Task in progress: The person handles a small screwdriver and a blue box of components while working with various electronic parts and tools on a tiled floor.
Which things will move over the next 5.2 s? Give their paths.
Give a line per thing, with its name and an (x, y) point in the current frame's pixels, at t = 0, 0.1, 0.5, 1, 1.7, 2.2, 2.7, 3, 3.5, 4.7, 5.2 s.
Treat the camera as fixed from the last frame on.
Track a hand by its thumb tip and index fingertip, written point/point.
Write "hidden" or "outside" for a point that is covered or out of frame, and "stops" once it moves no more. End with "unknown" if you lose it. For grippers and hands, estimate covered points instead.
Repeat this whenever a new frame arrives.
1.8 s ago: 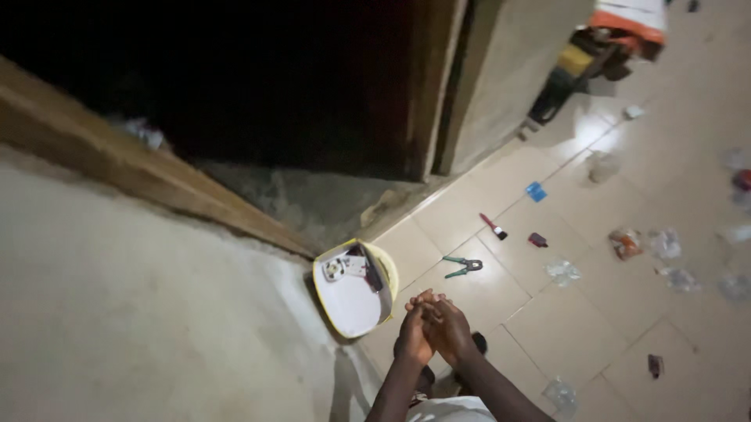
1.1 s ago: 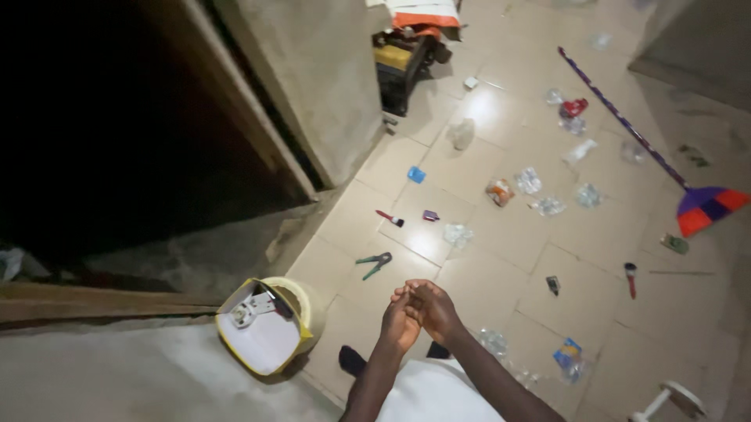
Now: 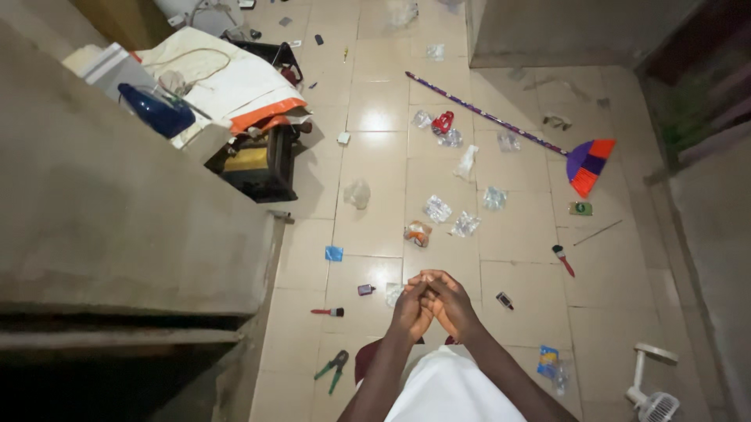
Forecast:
left hand: (423, 279)/(429, 278) (422, 270)/(427, 269) (406, 215)/(411, 213) (415, 133)/(418, 126) (385, 61)/(386, 57) (361, 26)/(359, 23) outside outside outside outside outside
right hand: (431, 278)/(423, 276) (428, 265)/(420, 264) (412, 202)/(405, 204) (419, 115)/(411, 117) (385, 39)/(380, 42) (357, 4)/(354, 7) outside outside outside outside outside

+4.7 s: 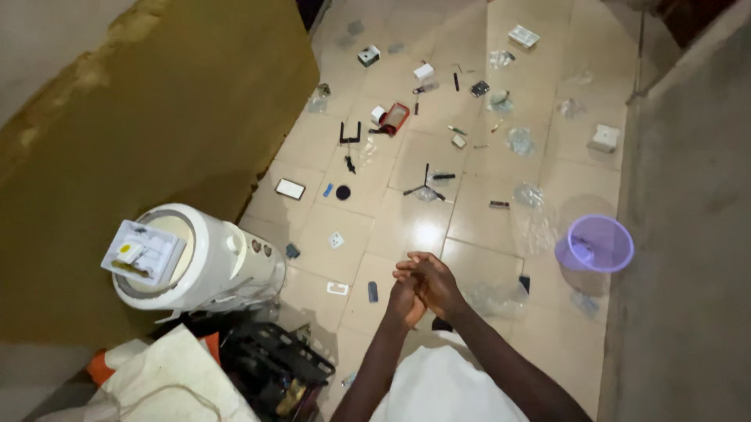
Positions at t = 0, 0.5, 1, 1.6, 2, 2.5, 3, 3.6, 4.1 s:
left hand: (418, 272)/(421, 264) (417, 199)/(416, 193) (375, 126)/(374, 122) (333, 67)/(333, 62) (331, 23)/(329, 22) outside outside outside outside
right hand: (419, 260)/(410, 258) (414, 175)/(409, 175) (368, 95)/(364, 98) (320, 29)/(316, 32) outside outside outside outside outside

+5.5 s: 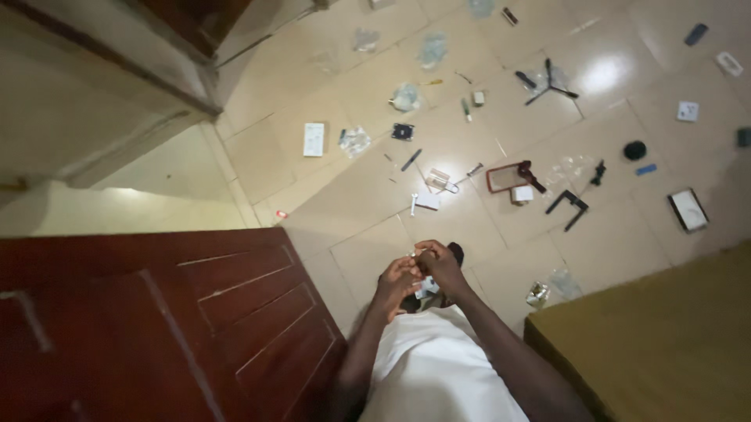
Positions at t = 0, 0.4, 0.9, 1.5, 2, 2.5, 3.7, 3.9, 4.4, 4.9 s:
small silver wrench: (414, 204) (414, 204) (414, 204) (414, 204) (414, 204) (414, 211) (400, 230) (403, 227) (411, 223) (473, 244)
left hand: (412, 267)/(415, 260) (421, 251)/(418, 246) (377, 225)/(381, 223) (361, 219)/(361, 225) (400, 200)/(399, 204) (402, 206)/(403, 205) (394, 210)/(400, 209) (412, 210)/(413, 215) (433, 220)/(433, 230) (493, 256)/(491, 269)
right hand: (421, 253)/(416, 248) (460, 232)/(457, 232) (432, 222)/(430, 221) (403, 227)/(399, 228) (416, 206)/(417, 211) (415, 207)/(416, 210) (409, 220)/(405, 224) (411, 217)/(408, 222) (429, 231)/(424, 239) (517, 253)/(519, 249)

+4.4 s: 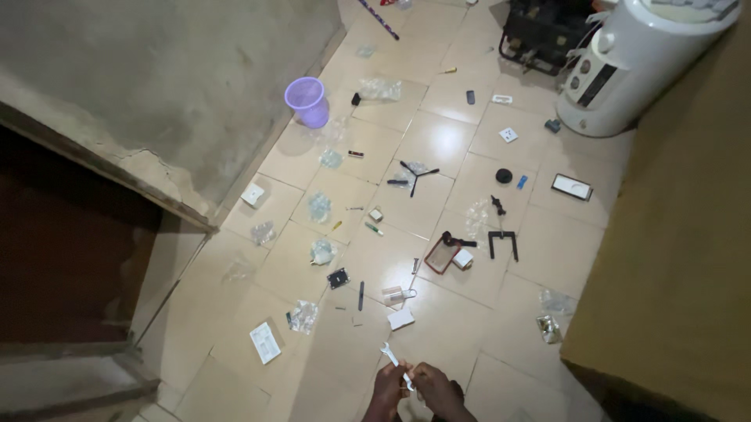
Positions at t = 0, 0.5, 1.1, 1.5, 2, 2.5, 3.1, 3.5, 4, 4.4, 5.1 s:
small silver wrench: (397, 365) (467, 347) (486, 224) (487, 180) (485, 146) (501, 52) (526, 28) outside outside outside outside
left hand: (406, 358)/(413, 366) (471, 356)/(480, 367) (471, 206)/(477, 213) (470, 160)/(475, 173) (472, 132)/(472, 144) (491, 21)/(494, 25) (510, 8)/(514, 16) outside outside outside outside
right hand: (409, 371)/(411, 381) (485, 338)/(484, 332) (519, 217)/(515, 220) (517, 162)/(511, 158) (489, 122)/(483, 129) (508, 23)/(501, 32) outside/(525, 1) outside outside outside outside

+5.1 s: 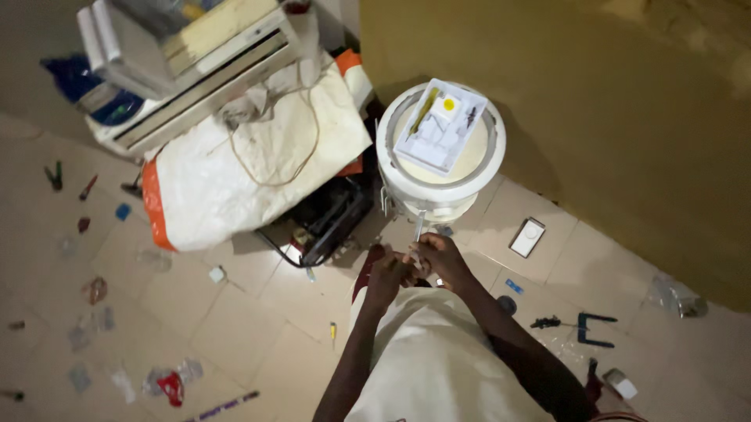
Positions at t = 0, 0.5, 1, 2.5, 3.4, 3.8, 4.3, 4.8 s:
small silver wrench: (418, 234) (421, 168) (439, 167) (458, 121) (458, 121) (458, 121) (458, 121) hidden
left hand: (404, 254)/(411, 263) (407, 181)/(400, 194) (392, 169)/(395, 169) (419, 123)/(432, 118) (453, 209)/(457, 213) (510, 267)/(504, 274) (568, 308)/(558, 311) (702, 309)/(700, 319)
right hand: (413, 245)/(415, 251) (409, 183)/(407, 184) (426, 171)/(421, 173) (449, 114)/(446, 110) (467, 201)/(472, 197) (536, 267)/(546, 267) (619, 315)/(630, 322) outside

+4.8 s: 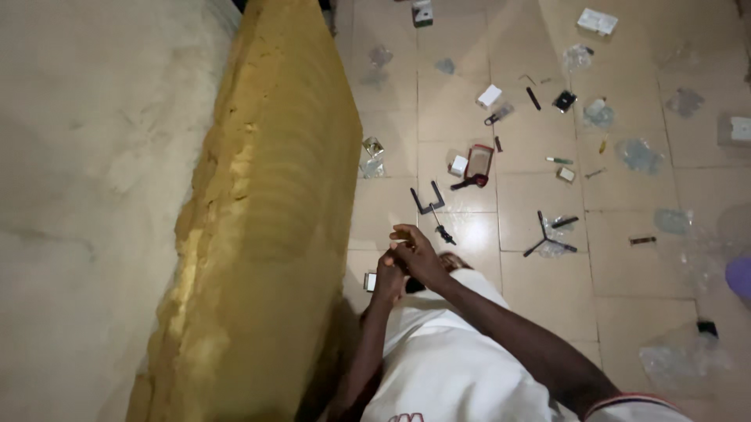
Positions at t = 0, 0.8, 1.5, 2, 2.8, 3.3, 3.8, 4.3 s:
left hand: (404, 253)/(411, 247) (359, 112)/(365, 110) (398, 26)/(404, 20) outside outside outside (492, 14)/(487, 26) (493, 68)/(493, 74)
right hand: (394, 245)/(395, 229) (355, 90)/(358, 84) outside outside outside outside (480, 38)/(477, 39) (488, 88)/(487, 90)

